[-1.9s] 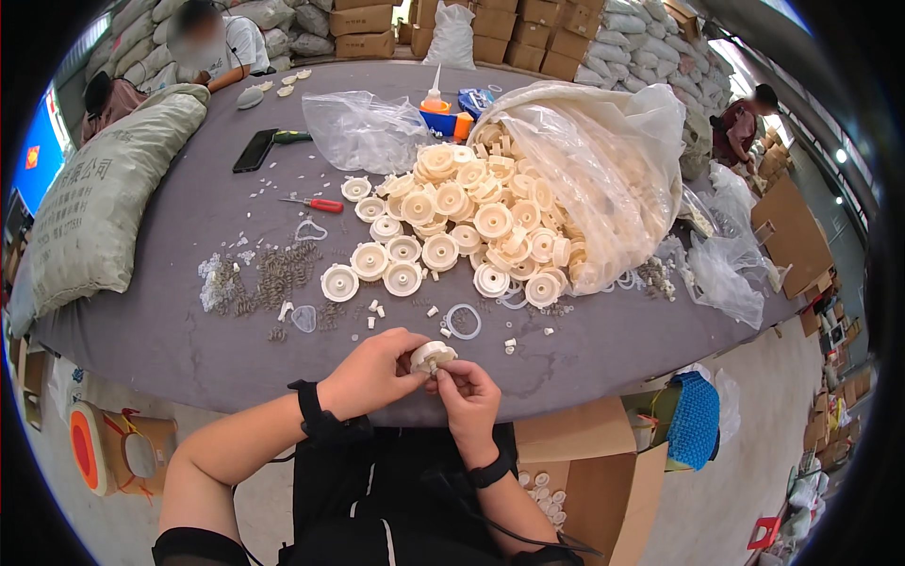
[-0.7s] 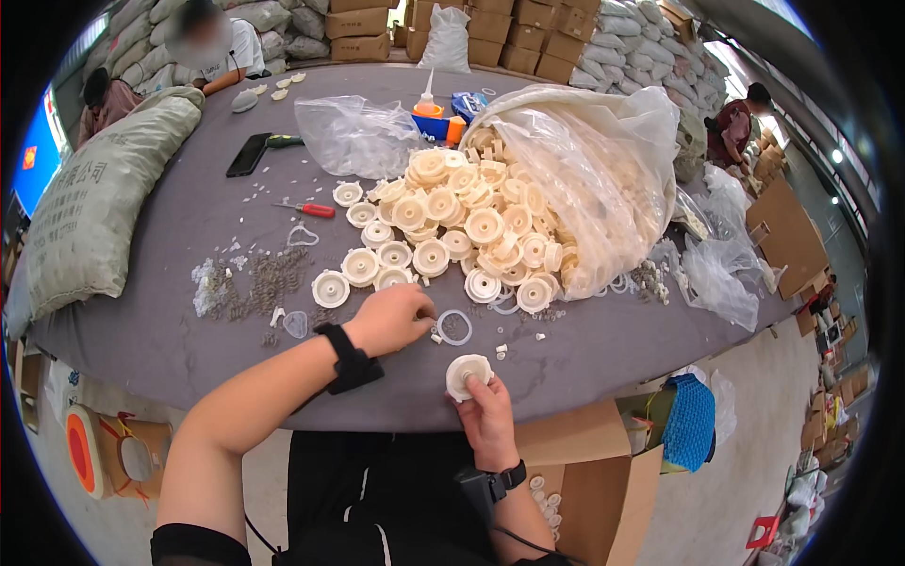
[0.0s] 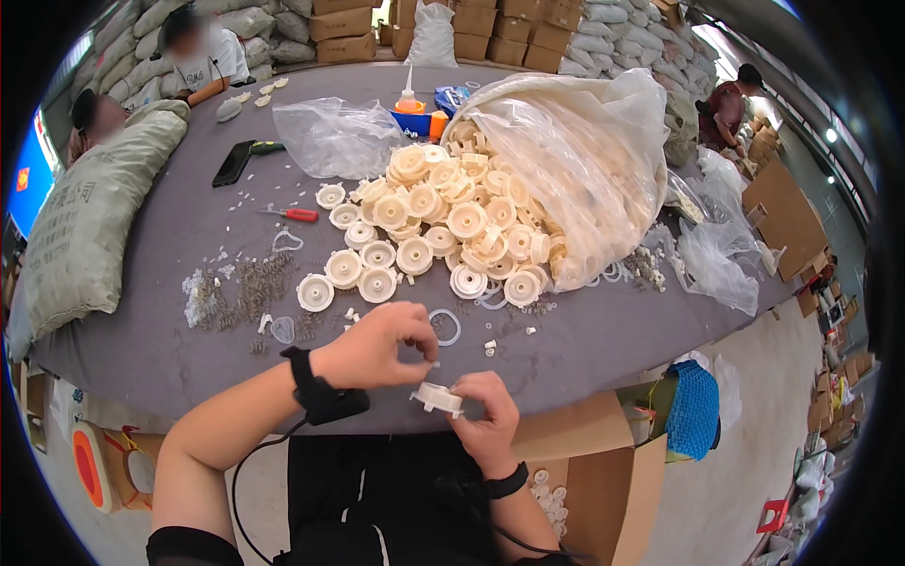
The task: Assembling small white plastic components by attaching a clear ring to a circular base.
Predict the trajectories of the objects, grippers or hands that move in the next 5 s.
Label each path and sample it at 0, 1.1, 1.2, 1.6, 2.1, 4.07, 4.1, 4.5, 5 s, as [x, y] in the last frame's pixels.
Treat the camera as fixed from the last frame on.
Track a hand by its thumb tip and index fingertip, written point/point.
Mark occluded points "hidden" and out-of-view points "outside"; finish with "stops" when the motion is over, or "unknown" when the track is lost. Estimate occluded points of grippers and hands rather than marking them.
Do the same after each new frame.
white circular plastic base: [438, 399] [412, 442] [414, 444] [419, 441] [405, 360] [379, 280] stops
small white plastic pin: hidden hidden hidden hidden hidden [443, 362] [443, 362] [443, 362] [467, 353]
left hand: [424, 366]/[423, 357] [394, 464]/[416, 429] [396, 465]/[414, 432] [405, 466]/[419, 425] [392, 357]/[394, 343] [424, 363]/[428, 353] [424, 363]/[428, 353] [429, 358]/[436, 350] [468, 266]/[505, 250]
right hand: [447, 406]/[454, 391] [429, 436]/[429, 426] [430, 438]/[431, 428] [434, 439]/[436, 430] [426, 393]/[436, 366] [455, 363]/[447, 355] [455, 364]/[447, 355] [455, 364]/[445, 356] [474, 358]/[471, 350]

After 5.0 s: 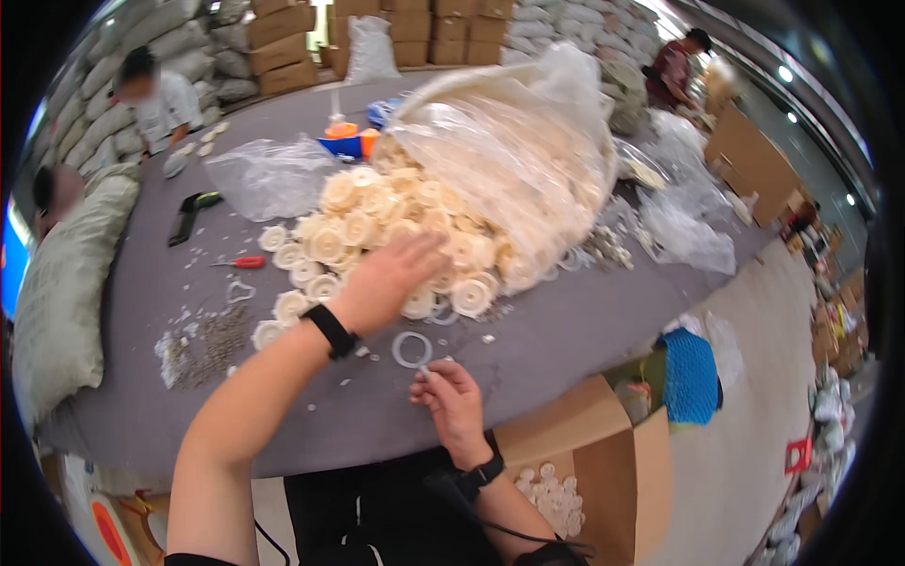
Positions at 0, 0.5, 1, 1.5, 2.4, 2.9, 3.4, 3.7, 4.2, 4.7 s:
white circular plastic base: hidden hidden [388, 376] [385, 396] [448, 395] [402, 449] [390, 466] [393, 468] [396, 464] [321, 286]
small white plastic pin: [424, 371] [409, 365] [393, 396] hidden hidden hidden hidden hidden hidden hidden
left hand: [407, 284]/[441, 261] [347, 283]/[369, 256] [375, 401]/[381, 375] [367, 421]/[373, 397] [369, 355]/[373, 351] [395, 432]/[394, 428] [370, 460]/[381, 450] [370, 492]/[387, 458] [379, 487]/[389, 456] [291, 344]/[290, 327]
right hand: [432, 374]/[428, 367] [410, 372]/[408, 361] [399, 405]/[397, 395] [387, 412]/[397, 390] [447, 394]/[440, 383] [412, 449]/[409, 437] [396, 469]/[395, 456] [406, 468]/[396, 458] [404, 462]/[402, 450] [389, 419]/[392, 396]

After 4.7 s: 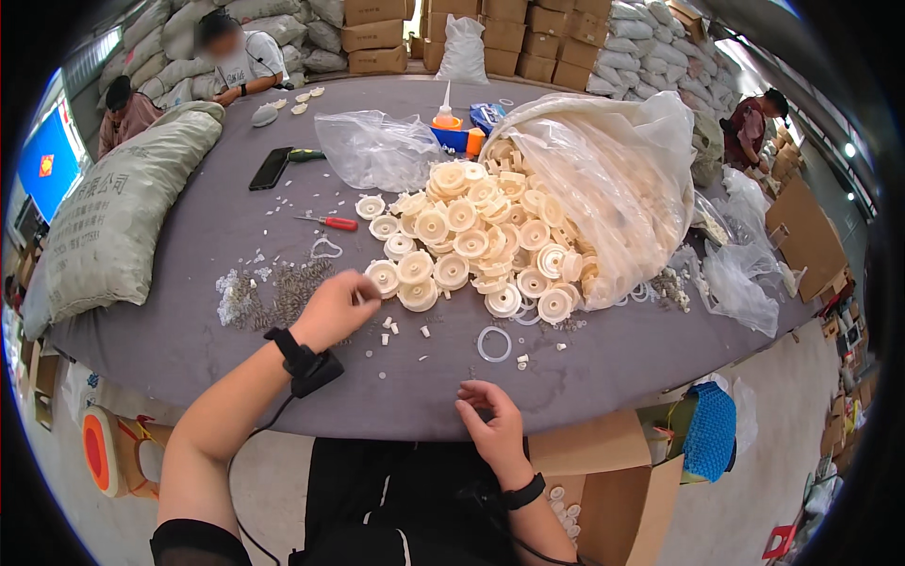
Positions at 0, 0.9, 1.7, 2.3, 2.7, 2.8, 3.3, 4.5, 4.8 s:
white circular plastic base: hidden hidden hidden hidden hidden hidden [476, 274] [459, 366] [455, 386]
small white plastic pin: hidden hidden [444, 344] [485, 349] [492, 359] [494, 356] [492, 355] [459, 377] hidden
left hand: [376, 312]/[377, 296] [392, 326]/[404, 316] [429, 361]/[431, 350] [465, 332]/[468, 322] [495, 230]/[507, 203] [490, 239]/[502, 221] [466, 297]/[475, 281] [442, 379]/[438, 368] [434, 399]/[432, 390]
right hand: [457, 404]/[466, 382] [418, 341]/[422, 325] [449, 347]/[450, 342] [479, 351]/[474, 340] [501, 361]/[488, 348] [503, 360]/[489, 346] [499, 360]/[492, 347] [465, 382]/[470, 367] [450, 395]/[460, 374]

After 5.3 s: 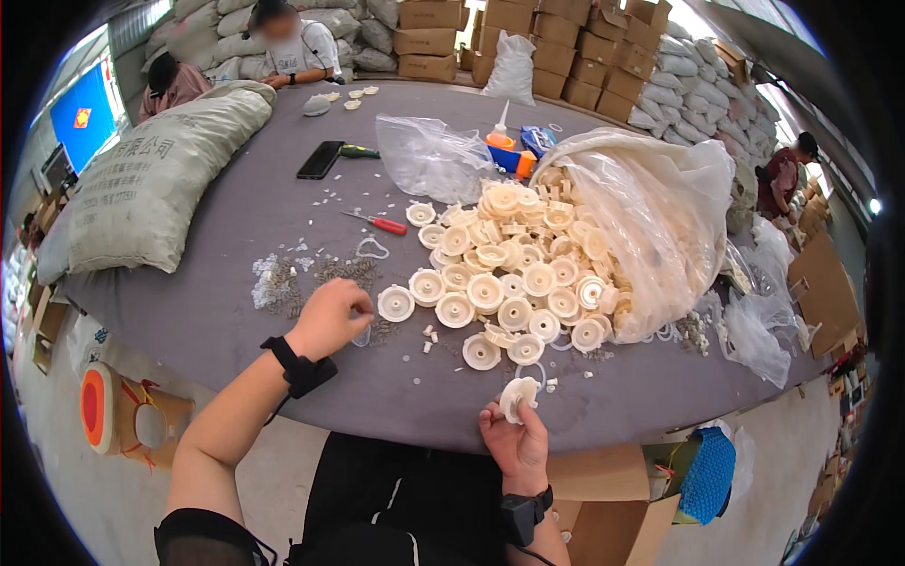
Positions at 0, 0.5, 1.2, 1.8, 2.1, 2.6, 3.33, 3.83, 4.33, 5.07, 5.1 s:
white circular plastic base: [519, 398] [512, 400] [509, 401] [467, 414] [438, 440] [440, 450] [456, 451] [442, 288] stops
left hand: [371, 320]/[371, 315] [394, 341]/[395, 336] [304, 264]/[308, 261] [345, 285]/[345, 282] [435, 420]/[439, 415] [434, 439]/[442, 431] [437, 461]/[450, 442] [417, 281]/[419, 272] [340, 269]/[340, 265] [341, 267]/[351, 256] [351, 272]/[362, 261]
right hand: [522, 402]/[511, 391] [516, 402]/[507, 393] [512, 403]/[506, 394] [468, 419]/[478, 405] [447, 440]/[457, 430] [451, 451]/[456, 439] [456, 456]/[465, 445] [489, 412]/[496, 395] [499, 388]/[510, 380] [510, 394]/[513, 390] [511, 394]/[514, 390]

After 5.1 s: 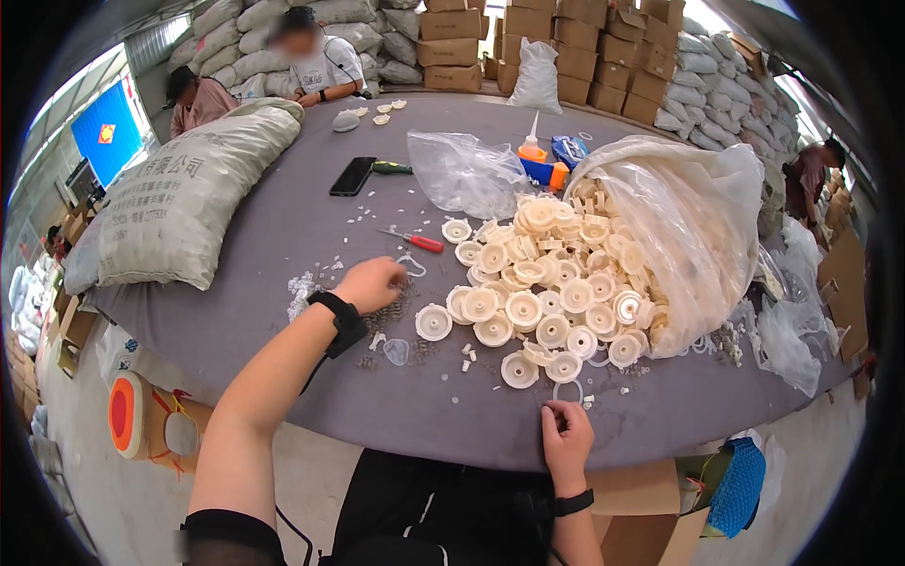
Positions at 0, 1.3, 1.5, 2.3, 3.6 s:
small white plastic pin: hidden hidden [478, 367] [460, 400] [556, 389]
small metal spring: hidden [429, 381] [433, 383] [453, 396] hidden
left hand: [387, 290]/[397, 279] [428, 391]/[425, 379] [429, 392]/[428, 380] [451, 402]/[457, 391] [553, 380]/[551, 359]
right hand: [547, 411]/[550, 407] [470, 374]/[472, 362] [476, 375]/[482, 365] [468, 402]/[464, 402] [560, 395]/[560, 380]

